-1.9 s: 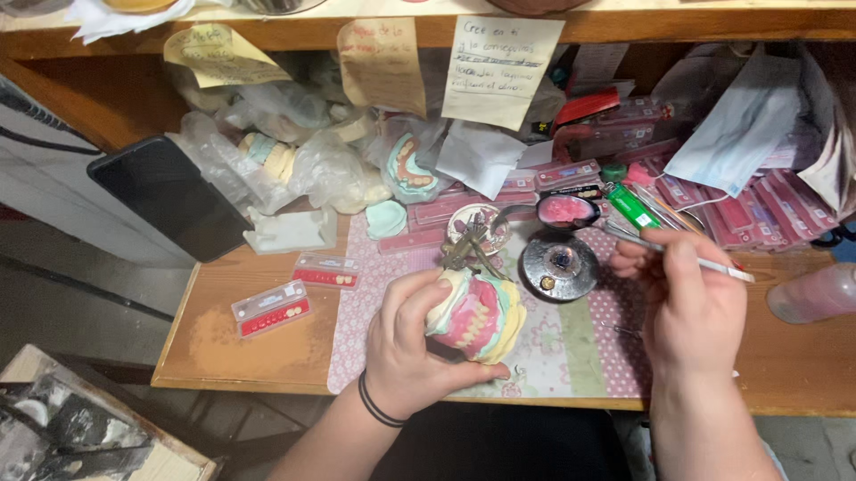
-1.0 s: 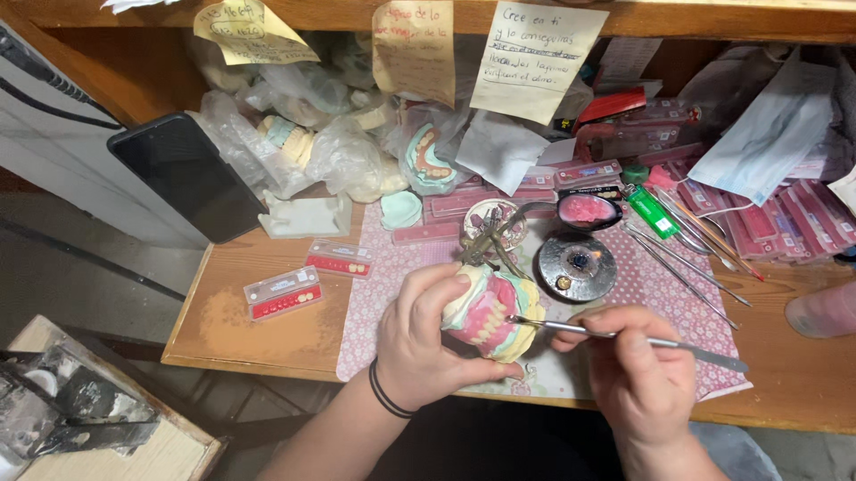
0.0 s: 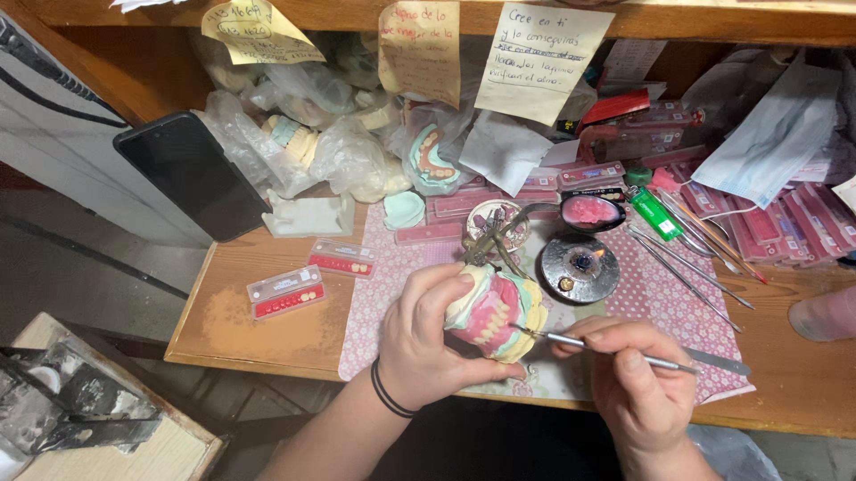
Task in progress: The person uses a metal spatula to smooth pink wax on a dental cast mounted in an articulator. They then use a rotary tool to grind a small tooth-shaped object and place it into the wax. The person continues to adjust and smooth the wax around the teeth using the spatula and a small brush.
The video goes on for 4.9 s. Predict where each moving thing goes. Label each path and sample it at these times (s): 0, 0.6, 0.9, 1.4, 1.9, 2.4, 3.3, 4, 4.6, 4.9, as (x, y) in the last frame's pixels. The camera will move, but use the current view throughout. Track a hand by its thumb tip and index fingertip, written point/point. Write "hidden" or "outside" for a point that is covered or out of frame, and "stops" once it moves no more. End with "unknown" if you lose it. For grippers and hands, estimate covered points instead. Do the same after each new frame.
dental cast with pink wax in metal articulator: (495, 303) (495, 304) (496, 305) (495, 305) (495, 303) (493, 303) (453, 319) (443, 293) stops
metal wax spatula: (607, 350) (602, 365) (603, 365) (610, 348) (702, 264) (703, 271) (512, 299) (495, 293) (535, 326) (508, 325)
left hand: (526, 377)/(464, 283) (526, 378)/(465, 283) (526, 379)/(465, 282) (526, 376)/(463, 283) (521, 379)/(461, 284) (520, 378)/(461, 283) (454, 357)/(456, 296) (456, 229)/(467, 222) (448, 226)/(457, 224) (451, 221)/(472, 219)
right hand: (623, 356)/(595, 344) (616, 376)/(582, 362) (620, 378)/(586, 365) (627, 360)/(597, 345) (704, 258)/(684, 249) (720, 267)/(692, 254) (457, 383)/(507, 337) (444, 372)/(486, 335) (504, 348)/(520, 335) (458, 383)/(497, 341)

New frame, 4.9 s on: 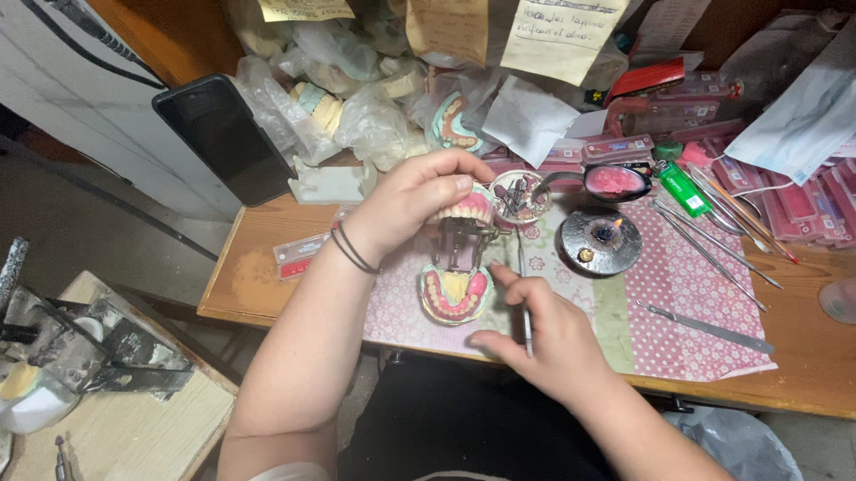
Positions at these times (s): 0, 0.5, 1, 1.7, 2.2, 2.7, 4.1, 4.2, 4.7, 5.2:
dental cast with pink wax in metal articulator: (457, 254) (461, 240) (464, 238) (462, 234) stops
metal wax spatula: (523, 290) (510, 268) (664, 271) (619, 316) (529, 342) (525, 345) (532, 319) (536, 326) (529, 336) (517, 337)
left hand: (470, 182)/(492, 182) (482, 145)/(472, 178) (447, 165)/(461, 144) (479, 319)/(452, 287) (472, 308)/(460, 287) (474, 303)/(461, 287) (475, 306)/(462, 289) (474, 306)/(464, 284) stops
right hand: (472, 344)/(511, 306) (460, 323)/(501, 303) (661, 266)/(653, 243) (591, 310)/(592, 291) (506, 336)/(528, 349) (504, 338)/(526, 352) (499, 313)/(528, 320) (510, 318)/(536, 331) (504, 324)/(529, 339) (497, 330)/(523, 341)

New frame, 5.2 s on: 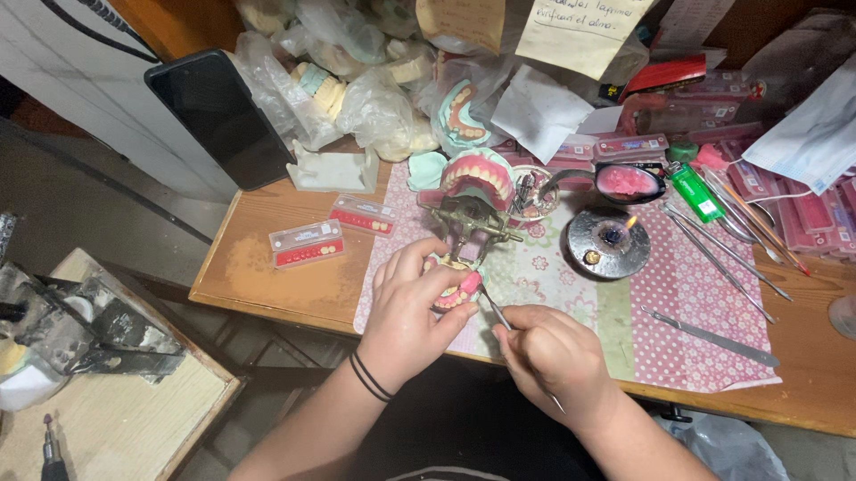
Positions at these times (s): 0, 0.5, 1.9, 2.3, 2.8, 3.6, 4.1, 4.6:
metal wax spatula: (518, 343) (514, 340) (524, 322) (522, 335) (553, 325) (489, 264) (710, 298) (771, 134)
small piece of pink wax: (471, 282) (471, 282) (471, 282) (471, 282) (471, 282) (466, 277) (633, 281) (716, 154)
left hand: (477, 309)/(470, 283) (477, 307)/(468, 285) (471, 309)/(449, 297) (472, 309)/(450, 296) (470, 309)/(449, 292) stops
right hand: (497, 334)/(524, 347) (495, 329)/(522, 348) (500, 309)/(524, 325) (497, 319)/(517, 335) (535, 313)/(546, 304) (461, 286)/(478, 281) (629, 278)/(675, 306) (732, 149)/(751, 139)

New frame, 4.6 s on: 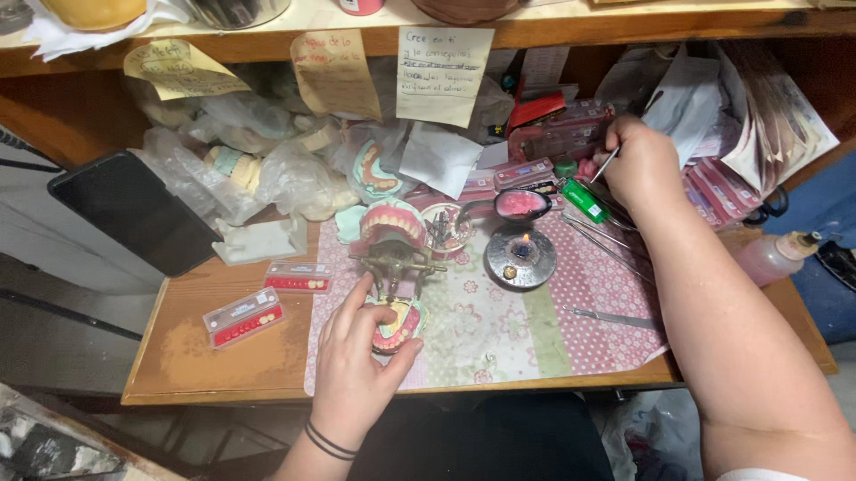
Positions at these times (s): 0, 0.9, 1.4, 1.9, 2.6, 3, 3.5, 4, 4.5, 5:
dental cast with pink wax in metal articulator: (396, 271) (405, 262) (397, 269) (439, 255) stops
metal wax spatula: (622, 144) (598, 258) (609, 268) (595, 272) (562, 285) stops
left hand: (416, 344)/(391, 326) (413, 343)/(384, 322) (415, 351)/(370, 312) (206, 326)/(205, 363) (250, 309)/(251, 280) (268, 315)/(282, 300) (298, 300)/(290, 309) (305, 300)/(294, 302) (308, 293)/(303, 297) (306, 294)/(301, 296)
right hand: (601, 159)/(612, 149) (608, 271)/(623, 264) (595, 271)/(587, 261) (609, 268)/(609, 266) (396, 414)/(372, 399) (276, 411)/(308, 349) (288, 412)/(315, 346) (290, 408)/(313, 343) stops

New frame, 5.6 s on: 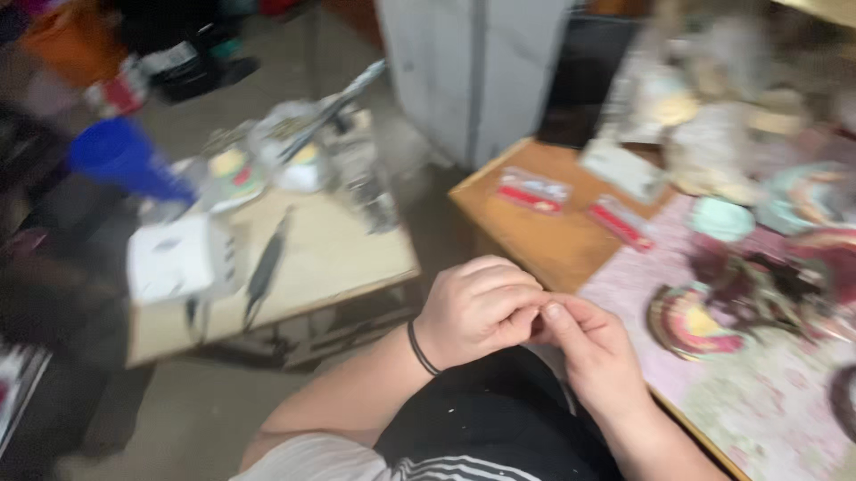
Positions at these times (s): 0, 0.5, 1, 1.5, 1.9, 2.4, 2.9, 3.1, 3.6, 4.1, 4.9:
dark rotary tool handpiece: (266, 265) (266, 265) (272, 261) (356, 311) (403, 308) (407, 329) (402, 307) (403, 310) (409, 314) stops
small artificial tooth: hidden hidden hidden hidden hidden hidden (347, 303) (348, 310) (355, 312) (363, 311) (369, 312)
left hand: (532, 292)/(545, 300) (395, 334)/(396, 327) (293, 294)/(294, 292) (346, 379)/(341, 372) (239, 313)/(241, 316) (236, 315)/(240, 308) (359, 303)/(357, 295) (364, 309)/(360, 301) (369, 313)/(364, 304) (375, 313)/(371, 306) (379, 312)/(374, 303)
right hand: (547, 309)/(525, 305) (405, 319)/(400, 337) (378, 355)/(376, 334) (330, 312)/(315, 312) (375, 310)/(373, 297) (386, 308)/(382, 322) (382, 317)/(387, 317) (371, 317)/(402, 326) (379, 319)/(412, 329) (386, 316)/(417, 327) (387, 313)/(418, 329)

